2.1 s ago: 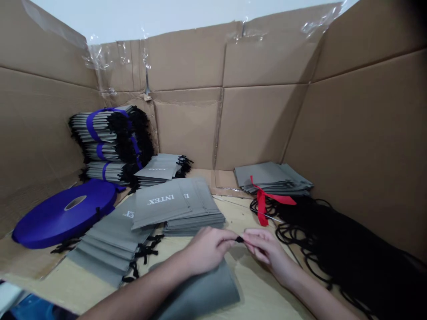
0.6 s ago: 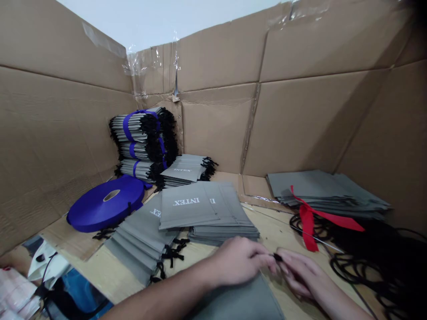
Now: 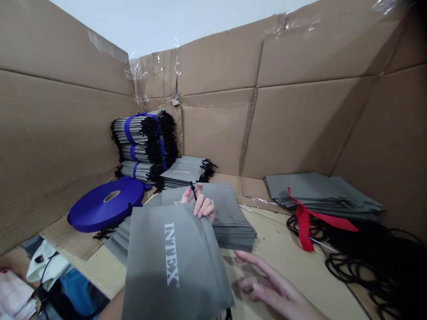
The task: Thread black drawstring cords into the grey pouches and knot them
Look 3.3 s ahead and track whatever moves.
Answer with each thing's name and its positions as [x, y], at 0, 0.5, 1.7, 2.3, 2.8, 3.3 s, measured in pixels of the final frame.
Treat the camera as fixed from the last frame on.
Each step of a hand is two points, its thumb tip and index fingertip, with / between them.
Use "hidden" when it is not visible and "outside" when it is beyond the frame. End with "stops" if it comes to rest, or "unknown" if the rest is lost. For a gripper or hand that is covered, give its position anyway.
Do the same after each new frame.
grey INTEX pouch with black drawstring: [173, 262] [197, 267] [253, 318] outside outside outside
left hand: [193, 192]/[201, 188] [189, 190]/[198, 189] [281, 260]/[275, 264] [267, 257]/[263, 264] [269, 260]/[264, 270] [281, 264]/[278, 272]
right hand: [253, 282]/[236, 260] [259, 262]/[261, 291] [304, 243]/[309, 262] [291, 246]/[281, 248] [288, 245]/[291, 254] [291, 243]/[293, 251]

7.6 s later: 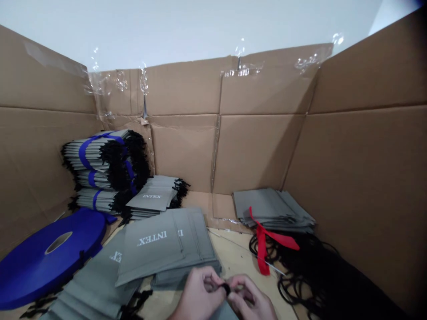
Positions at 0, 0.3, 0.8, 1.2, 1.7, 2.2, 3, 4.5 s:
grey INTEX pouch with black drawstring: [223, 314] outside outside outside outside outside outside outside
left hand: [226, 289]/[220, 286] [222, 290]/[220, 290] [212, 273]/[207, 274] [218, 276]/[219, 272] [221, 284]/[217, 284] [217, 281]/[219, 280] [219, 281]/[216, 286] [216, 281]/[224, 279]
right hand: [229, 289]/[229, 290] [225, 287]/[227, 290] [218, 273]/[218, 278] [226, 269]/[222, 268] [224, 277]/[223, 281] [223, 274]/[222, 277] [223, 275]/[226, 276] [222, 268]/[226, 284]

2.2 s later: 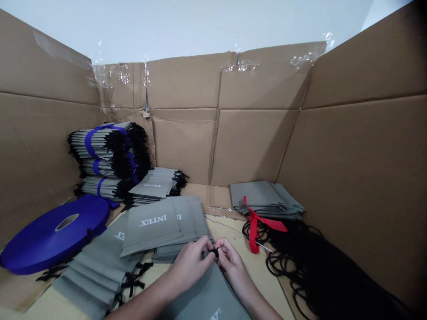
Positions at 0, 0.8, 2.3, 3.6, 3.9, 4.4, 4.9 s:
grey INTEX pouch with black drawstring: [210, 300] outside outside outside outside outside outside
left hand: [212, 253]/[214, 253] [214, 253]/[211, 258] [211, 254]/[218, 253] [216, 253]/[219, 253] [214, 252]/[218, 254] [212, 253]/[216, 254] [207, 256]/[211, 265]
right hand: [217, 246]/[216, 250] [218, 247]/[220, 250] [217, 242]/[220, 256] [239, 229]/[238, 242] [234, 231]/[233, 247] [213, 254]/[209, 248] [218, 258]/[217, 258]

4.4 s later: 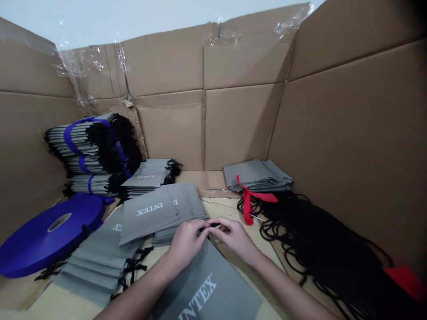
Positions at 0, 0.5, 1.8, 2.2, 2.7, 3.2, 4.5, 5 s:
grey INTEX pouch with black drawstring: [206, 287] [204, 289] [195, 293] [195, 294] [194, 293] [194, 294] [197, 283] [195, 276]
left hand: [209, 229]/[214, 230] [205, 233]/[209, 240] [215, 229]/[214, 239] [214, 227]/[214, 239] [215, 227]/[214, 236] [214, 227]/[215, 237] [218, 238]/[214, 258] [222, 230]/[220, 251]
right hand: [210, 229]/[206, 225] [215, 232]/[214, 233] [230, 205]/[235, 223] [223, 209]/[224, 220] [219, 212]/[215, 219] [220, 219]/[224, 224] [223, 240]/[224, 247] [215, 221]/[217, 236]

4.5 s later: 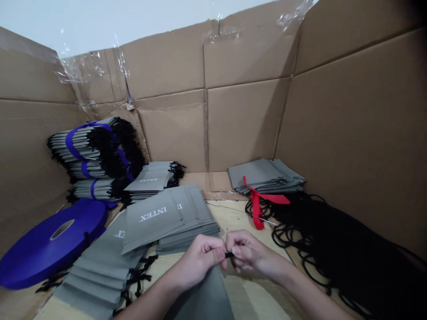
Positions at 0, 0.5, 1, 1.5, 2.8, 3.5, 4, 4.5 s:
grey INTEX pouch with black drawstring: [206, 300] [203, 290] [203, 287] [196, 286] [202, 296] [207, 299] [211, 296] [202, 296]
left hand: [227, 249]/[223, 270] [231, 239]/[229, 261] [229, 236]/[228, 256] [222, 236]/[220, 254] [223, 234]/[224, 243] [225, 240]/[227, 253] [219, 237]/[217, 253] [230, 241]/[225, 260]
right hand: [233, 250]/[234, 257] [222, 227]/[225, 244] [219, 226]/[223, 248] [222, 223]/[225, 246] [221, 230]/[222, 228] [227, 232]/[228, 236] [221, 235]/[223, 241] [226, 233]/[224, 240]

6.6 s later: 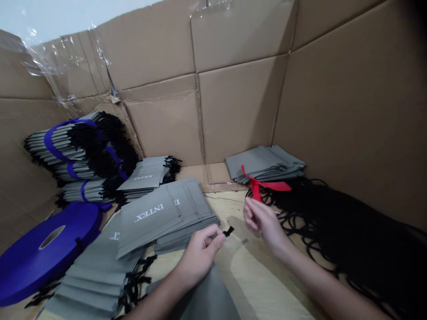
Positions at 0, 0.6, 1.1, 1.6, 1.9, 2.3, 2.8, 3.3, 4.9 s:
grey INTEX pouch with black drawstring: [208, 300] [210, 296] [214, 292] [207, 301] [207, 302] [207, 303] [208, 302] [209, 300] [195, 220]
left hand: [229, 235]/[220, 246] [230, 237]/[220, 248] [227, 236]/[219, 248] [224, 233]/[221, 245] [227, 233]/[226, 246] [226, 232]/[224, 246] [226, 231]/[225, 243] [226, 231]/[222, 241] [156, 209]/[143, 184]
right hand: [247, 197]/[250, 216] [221, 229]/[238, 246] [228, 227]/[242, 238] [225, 221]/[243, 241] [239, 208]/[242, 232] [224, 223]/[239, 239] [227, 219]/[235, 234] [228, 215]/[237, 237] unknown

